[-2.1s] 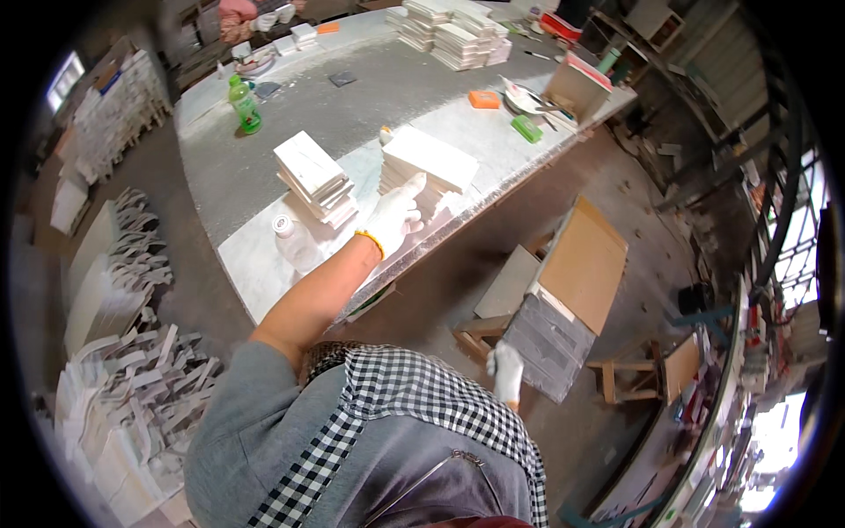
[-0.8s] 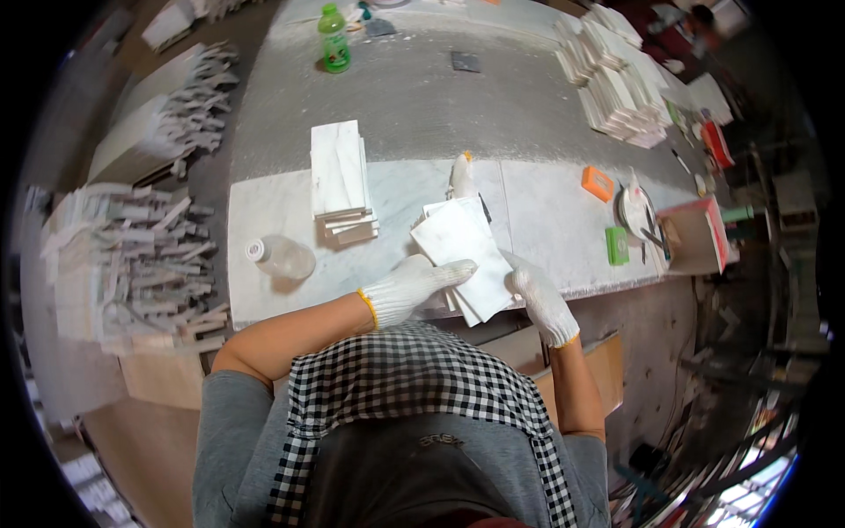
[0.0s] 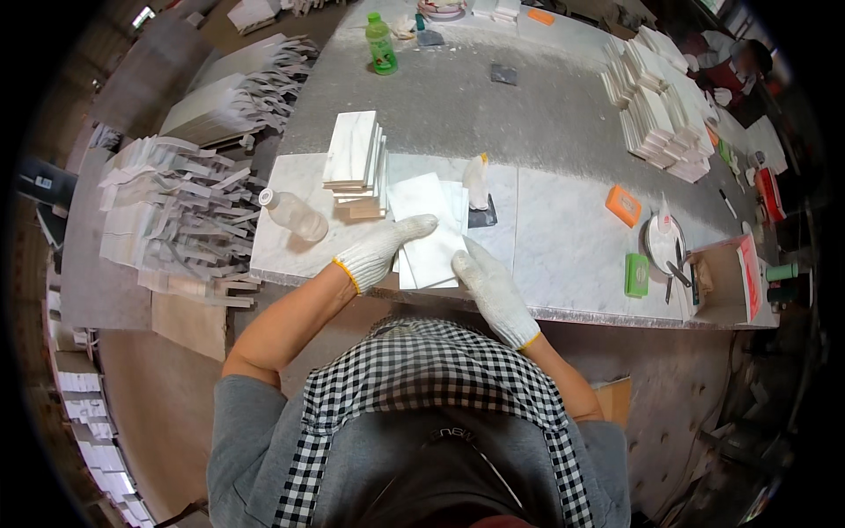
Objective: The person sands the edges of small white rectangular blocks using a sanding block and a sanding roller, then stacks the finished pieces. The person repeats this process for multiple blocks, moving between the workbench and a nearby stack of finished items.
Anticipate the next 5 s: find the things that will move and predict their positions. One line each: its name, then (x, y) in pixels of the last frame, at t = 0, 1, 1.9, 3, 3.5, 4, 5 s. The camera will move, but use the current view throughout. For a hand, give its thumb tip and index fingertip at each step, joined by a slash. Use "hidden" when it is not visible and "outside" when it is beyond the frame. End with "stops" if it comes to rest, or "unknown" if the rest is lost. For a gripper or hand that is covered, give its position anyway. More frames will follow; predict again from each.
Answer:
bunch of white marble tiles: (426, 230) (545, 254) stops
left hand: (434, 221)/(437, 222) (553, 265)/(532, 222) (531, 277)/(533, 220) (535, 266)/(498, 222) (540, 280)/(498, 232) (539, 281)/(527, 223) (446, 229)/(442, 238)
right hand: (457, 257)/(451, 241) (537, 285)/(529, 277) (602, 243)/(581, 223) (588, 236)/(575, 220) (586, 243)/(588, 226) (549, 276)/(569, 226) (444, 264)/(452, 240)

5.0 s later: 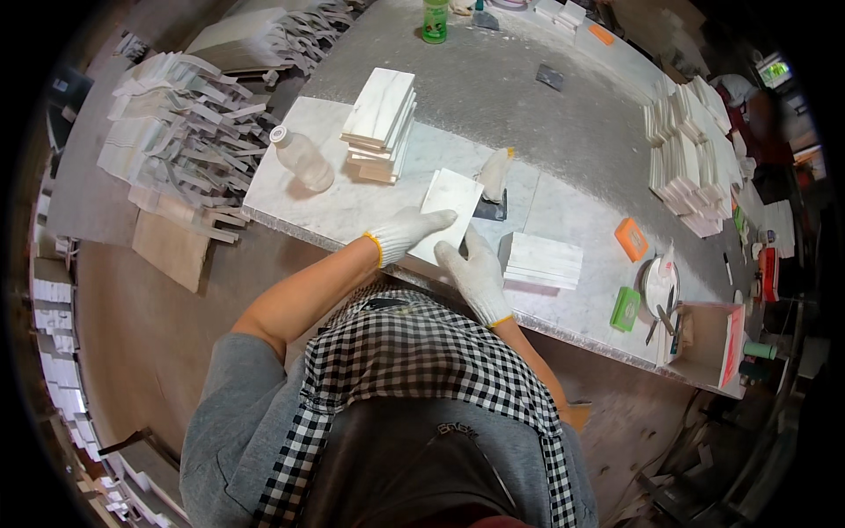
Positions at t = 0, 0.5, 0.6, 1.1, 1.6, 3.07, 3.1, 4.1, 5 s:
bunch of white marble tiles: (543, 261) (543, 261) (543, 261) (543, 261) (543, 261) (525, 274) (526, 265) hidden (185, 255)
bunch of white marble tiles: (445, 215) (405, 215) (393, 218) (373, 209) (355, 215) (381, 221) (384, 211) (263, 282) (163, 330)
left hand: (454, 212)/(446, 219) (411, 224)/(403, 211) (390, 236)/(371, 205) (362, 239)/(356, 197) (334, 219)/(313, 186) (367, 228)/(366, 204) (366, 227)/(367, 203) (276, 301)/(269, 275) (177, 342)/(172, 339)
right hand: (443, 246)/(456, 224) (410, 253)/(412, 230) (425, 249)/(428, 234) (397, 225)/(414, 189) (392, 187)/(405, 183) (534, 289)/(539, 237) (533, 288)/(538, 236) (405, 277)/(403, 219) (198, 261)/(184, 226)

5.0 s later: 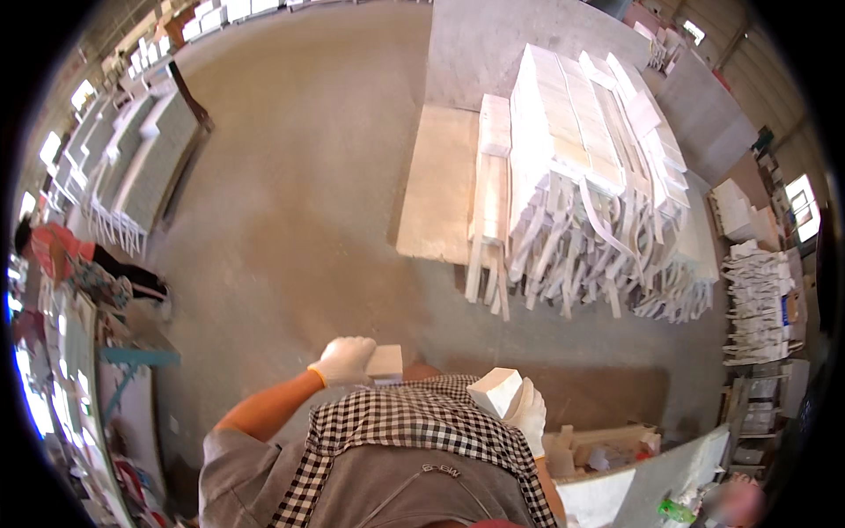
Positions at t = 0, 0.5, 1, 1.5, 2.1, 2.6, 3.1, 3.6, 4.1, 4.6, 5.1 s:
bunch of white marble tiles: (496, 392) (468, 251) (463, 198) (483, 166) (484, 163) (491, 159) (499, 162) (503, 167) (503, 168) (500, 161) (500, 161)
bunch of white marble tiles: (382, 362) (385, 270) (403, 214) (434, 221) (429, 213) (443, 213) (442, 214) (440, 212) stops
left hand: (369, 383)/(366, 356) (370, 258)/(370, 244) (388, 185)/(397, 177) (426, 194)/(432, 188) (425, 193)/(428, 190) (435, 194)/(438, 190) stops
right hand: (490, 415)/(530, 378) (473, 271)/(491, 244) (460, 206)/(486, 194) (484, 173)/(497, 160) (493, 167)/(489, 154) (499, 159)/(495, 151) (508, 165)/(500, 156) (502, 162)/(510, 173) (490, 171)/(504, 167) (469, 161)/(477, 153) (470, 155)/(479, 160)

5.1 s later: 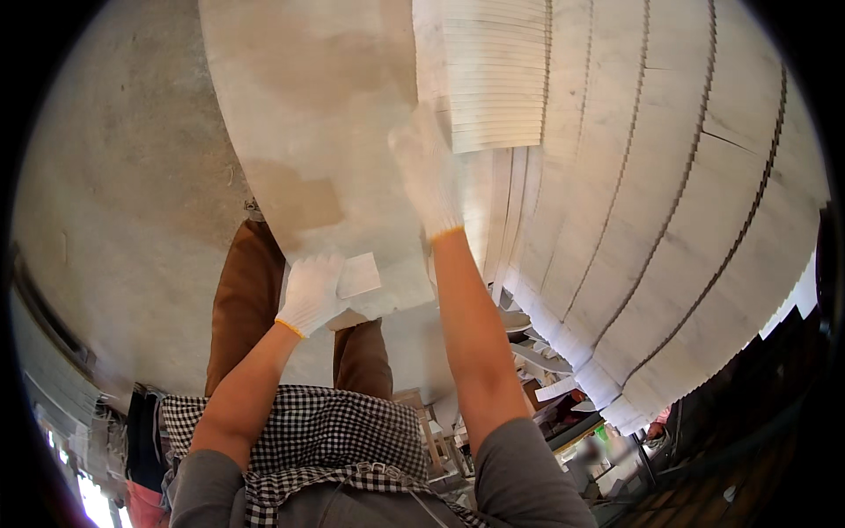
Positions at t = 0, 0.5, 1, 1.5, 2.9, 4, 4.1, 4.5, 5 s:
bunch of white marble tiles: (355, 279) (422, 225) (477, 159) (469, 161) (458, 141) hidden hidden hidden hidden
left hand: (343, 294)/(337, 269) (421, 249)/(414, 222) (479, 181)/(489, 155) (459, 190)/(433, 157) (328, 311)/(311, 292) (295, 400)/(279, 384) (325, 423)/(309, 404) (425, 439)/(426, 419) (471, 480)/(469, 474)
right hand: (396, 141)/(422, 116) (436, 264)/(434, 249) (482, 200)/(482, 182) (490, 186)/(481, 171) (410, 346)/(407, 336) (396, 434)/(395, 425) (391, 440)/(392, 429) (379, 446)/(376, 439) (434, 479)/(434, 471)

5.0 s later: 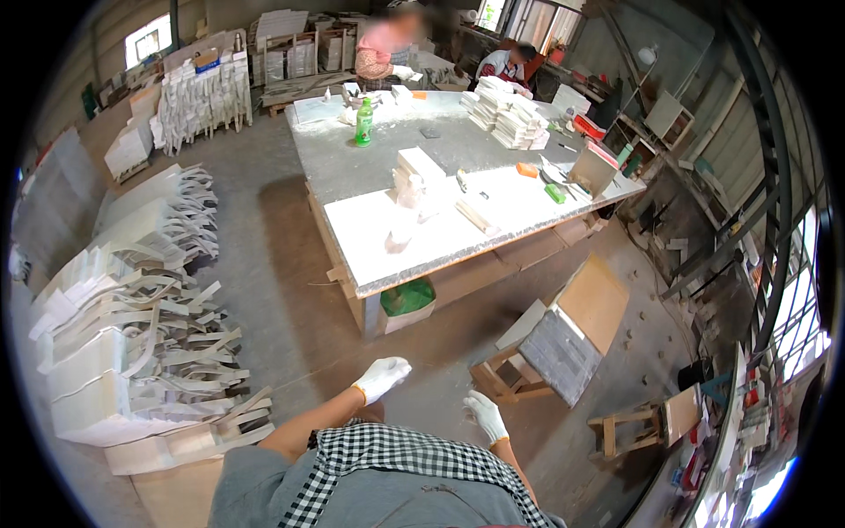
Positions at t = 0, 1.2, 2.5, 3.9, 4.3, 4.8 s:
left hand: (408, 368)/(410, 368) (485, 221)/(482, 232) (480, 227)/(464, 220) (471, 238)/(440, 215) (474, 239)/(444, 216) (471, 237)/(449, 220)
right hand: (469, 400)/(469, 394) (490, 221)/(495, 216) (487, 232)/(482, 236) (495, 192)/(473, 200) (491, 195)/(473, 204) (488, 198)/(472, 205)

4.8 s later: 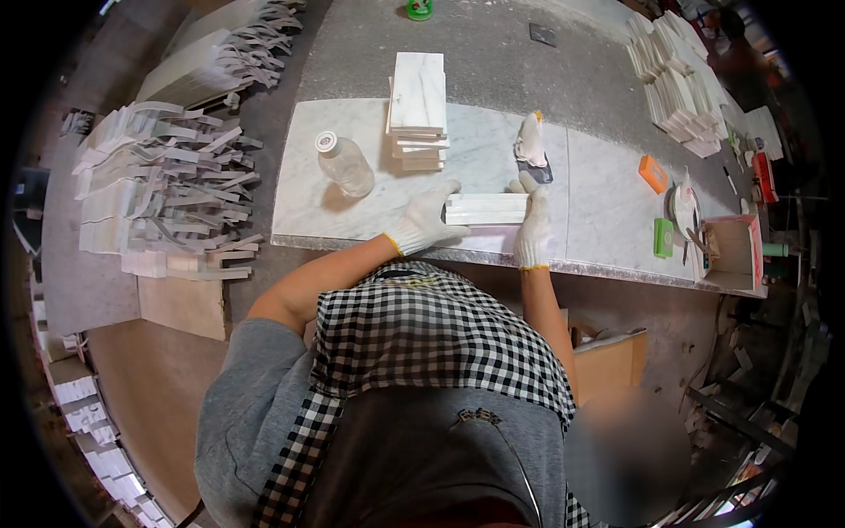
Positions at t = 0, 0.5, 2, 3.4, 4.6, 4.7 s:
bunch of white marble tiles: (486, 210) (503, 210) (178, 381) (148, 297) (165, 262) (165, 261)
left hand: (465, 235)/(456, 187) (484, 222)/(484, 198) (172, 390)/(179, 372) (150, 303)/(148, 305) (168, 267)/(163, 265) (168, 266)/(163, 265)
right hand: (544, 187)/(523, 176) (548, 187)/(522, 176) (163, 335)/(175, 350) (171, 308)/(174, 316) (183, 287)/(193, 295) (183, 287)/(192, 295)

